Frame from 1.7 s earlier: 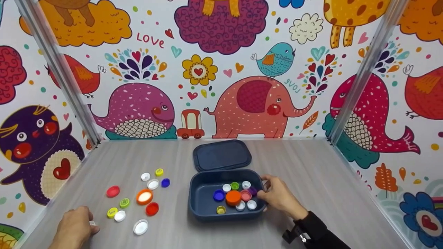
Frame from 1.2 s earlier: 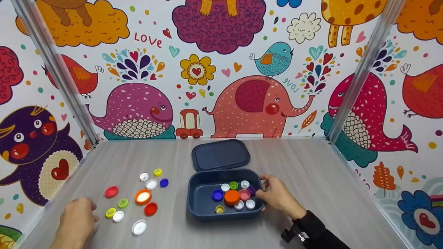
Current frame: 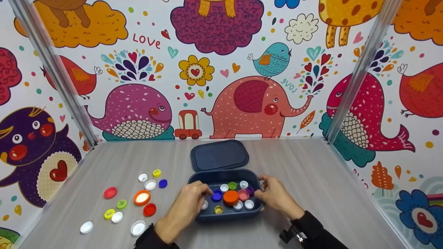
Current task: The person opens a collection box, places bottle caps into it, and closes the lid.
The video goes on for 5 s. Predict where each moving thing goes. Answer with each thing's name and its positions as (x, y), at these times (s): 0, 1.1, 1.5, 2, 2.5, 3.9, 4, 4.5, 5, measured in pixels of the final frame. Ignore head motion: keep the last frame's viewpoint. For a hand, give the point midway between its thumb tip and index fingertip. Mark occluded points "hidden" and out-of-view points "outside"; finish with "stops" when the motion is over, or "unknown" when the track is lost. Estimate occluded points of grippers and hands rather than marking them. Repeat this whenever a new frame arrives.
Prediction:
pinkish-red bottle cap: (110, 192) (110, 192) (113, 191) (116, 190) (115, 191) (196, 187) (202, 187) stops
left hand: (208, 199) (157, 186) (129, 185) (118, 193) (117, 195) (202, 191) (207, 192) (211, 193) (193, 179)

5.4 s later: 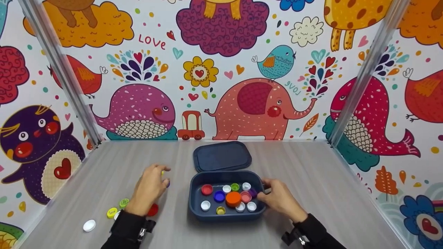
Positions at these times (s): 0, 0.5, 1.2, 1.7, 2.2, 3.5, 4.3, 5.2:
wide white bottle cap: (153, 184) (154, 184) (155, 184) (162, 178) (189, 180) (216, 205) stops
left hand: (168, 178) (156, 184) (156, 185) (165, 180) (194, 182) (210, 189) (173, 183) (168, 189)

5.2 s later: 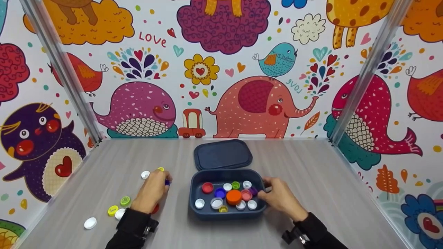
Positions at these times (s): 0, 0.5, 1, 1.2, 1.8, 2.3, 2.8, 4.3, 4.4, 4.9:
small blue bottle cap: (167, 182) (176, 178) (193, 177) (199, 182) (211, 195) (210, 197) stops
small white bottle cap: (145, 175) (145, 175) (145, 175) (145, 175) (145, 175) (145, 175) (145, 175) (152, 177) (152, 177) (166, 174)
left hand: (169, 187) (179, 181) (198, 181) (204, 186) (214, 200) (214, 200) (205, 186) (153, 180) (154, 180) (169, 178)

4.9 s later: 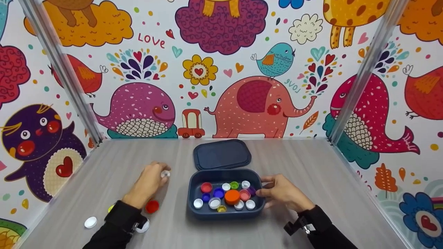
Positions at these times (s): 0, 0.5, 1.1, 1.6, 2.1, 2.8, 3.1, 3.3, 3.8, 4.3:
small white bottle cap: (165, 174) (196, 181) (200, 193) stops
small yellow bottle cap: (159, 170) (159, 170) (159, 170) (159, 170) (163, 173) (167, 175) (168, 177) (171, 176) (198, 172) (214, 186)
left hand: (168, 177) (198, 185) (201, 190) (187, 172) (169, 175) (168, 179) (169, 180) (172, 179) (199, 177) (216, 185)

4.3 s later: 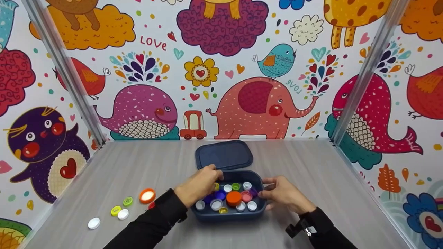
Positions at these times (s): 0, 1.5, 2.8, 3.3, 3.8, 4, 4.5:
large orange cap with white liner: (147, 196) hidden (171, 183) (198, 194) (209, 210) stops
left hand: (218, 186) (159, 190) (174, 186) (205, 195) (214, 206) (211, 203) (177, 195)

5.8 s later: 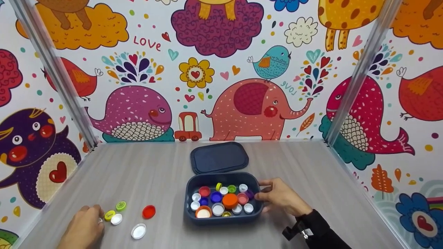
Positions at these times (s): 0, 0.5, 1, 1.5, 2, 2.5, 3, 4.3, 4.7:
flat white bottle cap: (100, 220) (120, 206) (173, 190) (208, 196) (210, 202) stops
lime green bottle cap: (121, 205) (121, 205) (121, 205) (121, 205) (121, 205) (121, 205) (121, 205) (143, 191) (173, 185)
left hand: (99, 226) (123, 208) (179, 194) (212, 201) (210, 199) (175, 192) (130, 206) (147, 195) (177, 190)

